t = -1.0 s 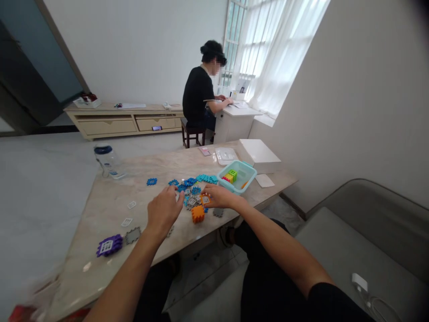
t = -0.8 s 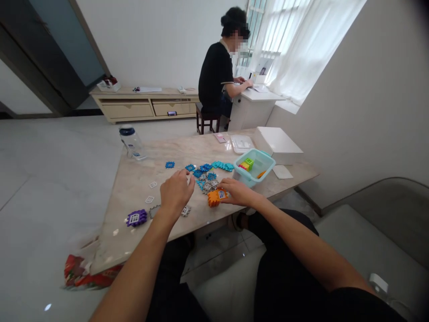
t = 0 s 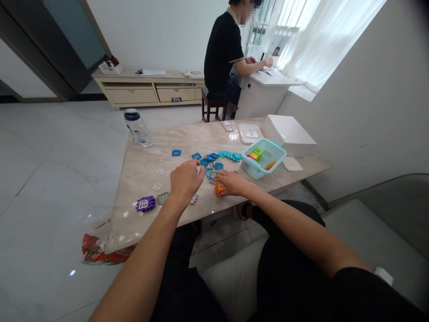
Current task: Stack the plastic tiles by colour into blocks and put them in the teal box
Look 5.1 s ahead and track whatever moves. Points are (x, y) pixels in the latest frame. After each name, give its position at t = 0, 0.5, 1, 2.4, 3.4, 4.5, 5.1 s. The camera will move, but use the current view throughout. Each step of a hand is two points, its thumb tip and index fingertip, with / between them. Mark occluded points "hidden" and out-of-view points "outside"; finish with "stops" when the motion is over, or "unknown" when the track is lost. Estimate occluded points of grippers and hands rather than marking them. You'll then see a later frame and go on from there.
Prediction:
stack of orange tiles: (219, 189) (218, 190) (217, 192) (225, 177) (247, 170) (244, 176) (239, 167)
left hand: (202, 167)/(199, 166) (203, 168)/(201, 168) (202, 172)/(201, 173) (208, 168)/(205, 171) (257, 171)/(251, 168) (257, 176)/(251, 174) (249, 174)/(239, 164)
right hand: (220, 195)/(215, 181) (220, 195)/(215, 186) (220, 194)/(213, 185) (222, 184)/(219, 168) (239, 183)/(235, 160) (234, 186)/(234, 169) (239, 171)/(236, 161)

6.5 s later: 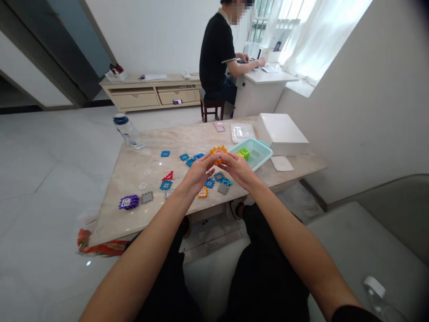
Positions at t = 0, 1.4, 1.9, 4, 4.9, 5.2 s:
stack of orange tiles: (219, 155) (246, 166) stops
left hand: (222, 157)/(221, 156) (206, 145)/(206, 144) (214, 147)/(215, 146) (215, 149)/(216, 150) (237, 163)/(232, 149) (233, 165)/(231, 153)
right hand: (221, 156)/(218, 157) (240, 166)/(244, 166) (241, 167)/(243, 166) unknown

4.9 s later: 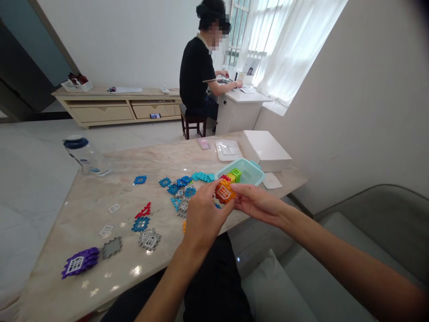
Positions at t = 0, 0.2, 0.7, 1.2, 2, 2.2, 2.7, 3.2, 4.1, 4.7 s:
orange tile with white window: (185, 226) (185, 226) (185, 226) (185, 226) (185, 226) (185, 226) (191, 226) (189, 204) (238, 178) hidden
orange tile with white window: (224, 191) (223, 191) (243, 178) (235, 184) hidden hidden hidden hidden hidden hidden
left hand: (236, 199)/(228, 182) (229, 199)/(226, 185) (227, 191)/(224, 181) (224, 191)/(225, 186) (199, 186)/(201, 184) (181, 194)/(184, 191) (168, 209)/(170, 208) (181, 203)/(177, 202) (230, 178)/(227, 175) (230, 180)/(226, 174)
right hand: (231, 187)/(222, 186) (225, 193)/(222, 193) (243, 180)/(245, 178) (234, 187)/(235, 184) (237, 180)/(240, 182) (214, 191)/(211, 191) (195, 236)/(193, 223) (191, 215)/(189, 201) (241, 177)/(240, 177) (233, 186)/(237, 186)

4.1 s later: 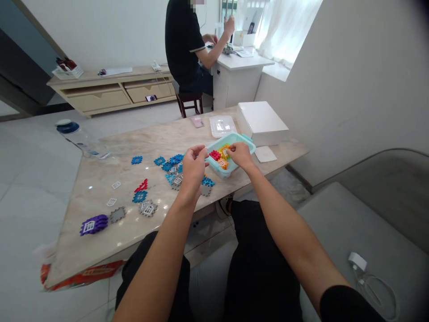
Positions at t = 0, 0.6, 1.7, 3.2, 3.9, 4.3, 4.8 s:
grey tile with white window: (148, 208) (148, 208) (148, 208) (148, 208) (166, 193) (182, 186) (179, 186)
stack of grey tiles: (147, 209) (147, 209) (147, 209) (147, 209) (147, 209) (147, 209) (160, 207)
left hand: (206, 150)/(205, 147) (203, 151)/(201, 146) (202, 150)/(200, 145) (105, 194)/(109, 191) (150, 195)/(149, 199) (179, 190)/(178, 191) (161, 212)/(159, 200)
right hand: (226, 150)/(226, 151) (221, 161)/(225, 160) (239, 137)/(238, 129) (149, 215)/(149, 207) (165, 201)/(153, 187) (177, 192)/(170, 181) (176, 192)/(173, 182)

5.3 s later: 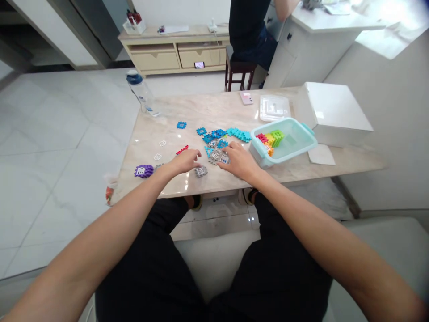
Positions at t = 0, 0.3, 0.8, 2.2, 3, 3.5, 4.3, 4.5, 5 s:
grey tile with white window: (224, 158) (220, 161) (210, 171) (201, 173) (204, 173) (205, 173) (207, 173) stops
stack of grey tiles: (201, 172) (205, 171) (206, 173) (205, 175) (207, 174) stops
left hand: (201, 167)/(201, 158) (205, 176)/(209, 167) (196, 163)/(194, 156) (188, 160)/(187, 158) stops
right hand: (219, 163)/(223, 156) (217, 165)/(222, 159) (213, 176)/(210, 168) (206, 178)/(201, 172) (209, 178)/(205, 170) stops

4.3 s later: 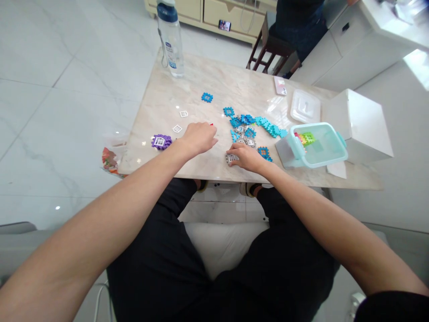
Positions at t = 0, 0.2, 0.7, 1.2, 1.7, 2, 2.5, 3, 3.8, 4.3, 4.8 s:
left hand: (217, 139)/(212, 136) (216, 140)/(211, 136) (216, 140)/(212, 137) (217, 140)/(212, 137) (217, 140)/(212, 136) (217, 141)/(213, 136) (217, 141)/(213, 136) (217, 139)/(212, 135) (252, 134)/(245, 132) (272, 131)/(267, 128) (268, 131)/(266, 129)
right hand: (230, 164)/(225, 156) (232, 163)/(227, 155) (232, 164)/(226, 155) (231, 164)/(224, 152) (231, 164)/(224, 150) (231, 164)/(224, 151) (231, 165)/(225, 152) (246, 142)/(243, 135) (249, 147)/(249, 147) (268, 134)/(265, 129) (273, 128)/(264, 131)

